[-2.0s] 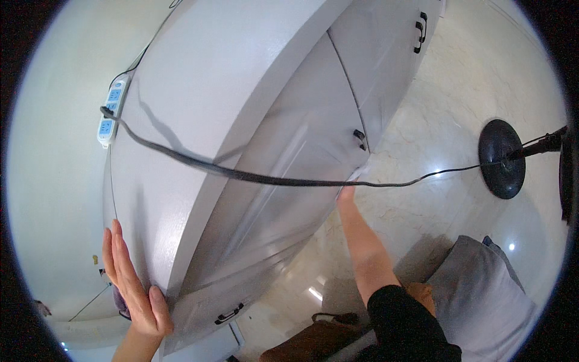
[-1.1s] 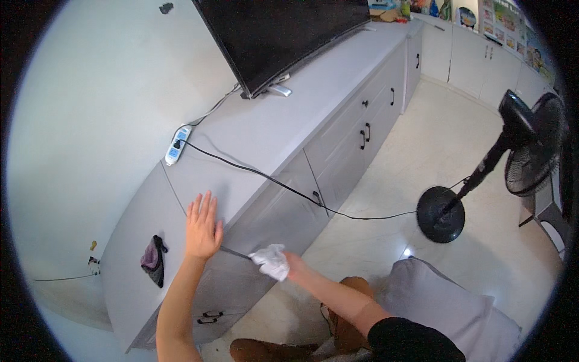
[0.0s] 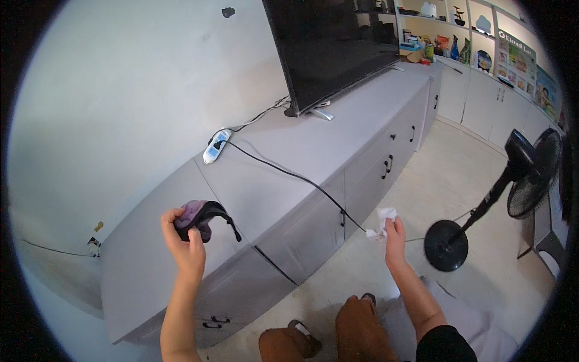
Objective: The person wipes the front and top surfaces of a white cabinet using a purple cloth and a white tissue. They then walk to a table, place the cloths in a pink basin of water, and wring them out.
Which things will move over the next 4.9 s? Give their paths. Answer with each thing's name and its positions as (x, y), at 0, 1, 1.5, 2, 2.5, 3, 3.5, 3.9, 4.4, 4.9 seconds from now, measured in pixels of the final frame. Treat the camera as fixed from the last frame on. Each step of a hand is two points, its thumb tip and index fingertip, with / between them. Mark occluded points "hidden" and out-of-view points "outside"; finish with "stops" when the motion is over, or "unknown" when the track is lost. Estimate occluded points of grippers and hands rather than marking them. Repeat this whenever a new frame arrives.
white tissue: (383, 223) (321, 164) (437, 194) (521, 210) (546, 256) hidden hidden hidden hidden hidden
purple and black cloth: (199, 218) (229, 188) (265, 121) (367, 81) (461, 72) (481, 62) (520, 68) hidden hidden hidden
left hand: (188, 232)/(182, 214) (218, 208)/(218, 192) (249, 137)/(249, 126) (351, 87)/(352, 82) (448, 71)/(448, 69) (471, 61)/(472, 60) (511, 65)/(512, 63) unknown
right hand: (389, 219)/(385, 214) (311, 176)/(308, 173) (444, 187)/(442, 190) (534, 212)/(528, 212) unknown

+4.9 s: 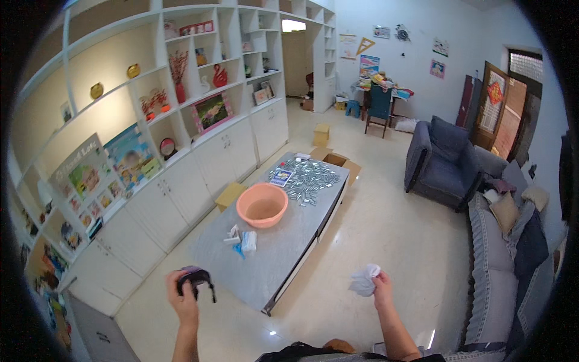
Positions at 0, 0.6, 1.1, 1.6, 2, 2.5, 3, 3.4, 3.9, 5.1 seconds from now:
white tissue: (364, 280) (363, 214) (322, 190) (294, 192) (275, 193) (268, 214) (268, 213) (264, 214) (269, 222) (265, 218)
purple and black cloth: (193, 280) (267, 189) (240, 179) (249, 170) (257, 181) (253, 200) stops
left hand: (186, 283)/(185, 276) (252, 206)/(251, 200) (235, 201)/(233, 195) (242, 194)/(240, 191) (249, 200)/(249, 201) (265, 217)/(256, 214) (261, 214)/(268, 214) (264, 215)/(268, 215) (267, 222)/(268, 224) (260, 222)/(263, 221)
right hand: (372, 279)/(371, 271) (365, 212)/(363, 207) (323, 187)/(323, 183) (293, 191)/(291, 189) (277, 196)/(273, 192) (275, 216)/(269, 212) (266, 212)/(266, 212) (262, 212)/(266, 214) (270, 217)/(272, 220) (261, 213)/(260, 212)

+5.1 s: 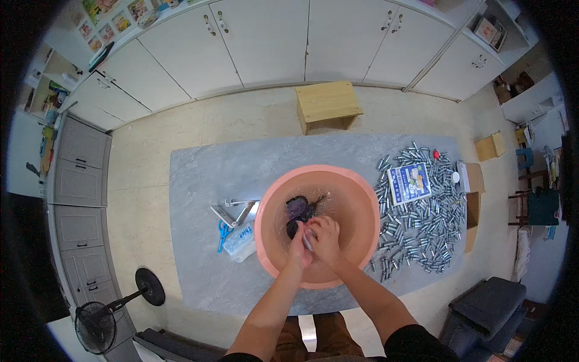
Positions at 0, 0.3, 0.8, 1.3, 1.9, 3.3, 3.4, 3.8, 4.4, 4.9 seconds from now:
white tissue: (308, 239) (304, 243) (299, 250) (291, 245) (283, 238) (293, 230) (293, 231) (295, 233) (296, 236) (301, 247)
purple and black cloth: (299, 214) (303, 224) (316, 237) (318, 244) (310, 232) (313, 222) (311, 225) (305, 236) (314, 228) (321, 237)
left hand: (299, 228)/(307, 225) (292, 225)/(299, 234) (295, 231)/(303, 241) (303, 228)/(314, 229) (285, 237)/(281, 232) (304, 225)/(298, 226) (302, 219)/(301, 221) (304, 223)/(305, 223) (300, 237)/(297, 232) (309, 231)/(314, 226)
right hand: (309, 232)/(310, 226) (316, 236)/(315, 227) (321, 240)/(317, 234) (306, 240)/(313, 240) (326, 230)/(331, 218) (323, 227)/(329, 218) (309, 227)/(314, 220) (303, 222)/(305, 227) (325, 230)/(331, 220) (327, 227)/(329, 218)

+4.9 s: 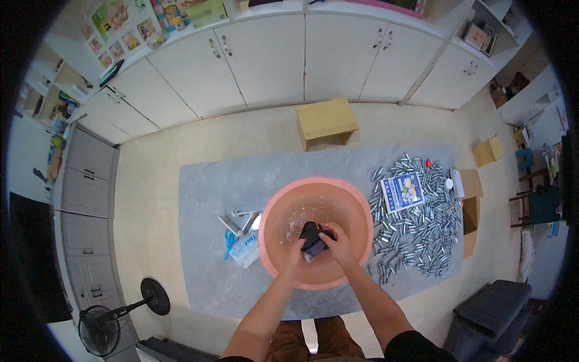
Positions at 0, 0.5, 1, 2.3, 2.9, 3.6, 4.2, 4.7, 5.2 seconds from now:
white tissue: (299, 254) (303, 266) hidden hidden (308, 254) hidden hidden hidden hidden
purple and black cloth: (313, 240) (316, 249) (319, 266) hidden (324, 275) (324, 309) (312, 234) (314, 265) (338, 302)
left hand: (305, 238)/(310, 234) (291, 241)/(309, 244) (312, 249)/(317, 246) (328, 251)/(324, 241) (319, 264)/(315, 241) (345, 312)/(346, 297) (326, 257)/(334, 238) (321, 272)/(324, 252) (353, 298)/(341, 299)
right hand: (322, 234)/(323, 225) (320, 234)/(318, 232) (319, 247)/(311, 245) (317, 231)/(310, 224) (325, 254)/(311, 244) (311, 286)/(293, 266) (316, 203)/(309, 197) (319, 251)/(308, 240) (327, 278)/(303, 256)

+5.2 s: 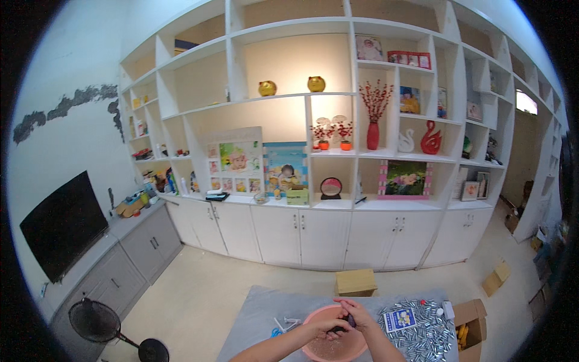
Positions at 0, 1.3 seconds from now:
left hand: (350, 324)/(345, 325) (343, 318)/(347, 313)
right hand: (341, 303)/(334, 301) (347, 310)/(345, 310)

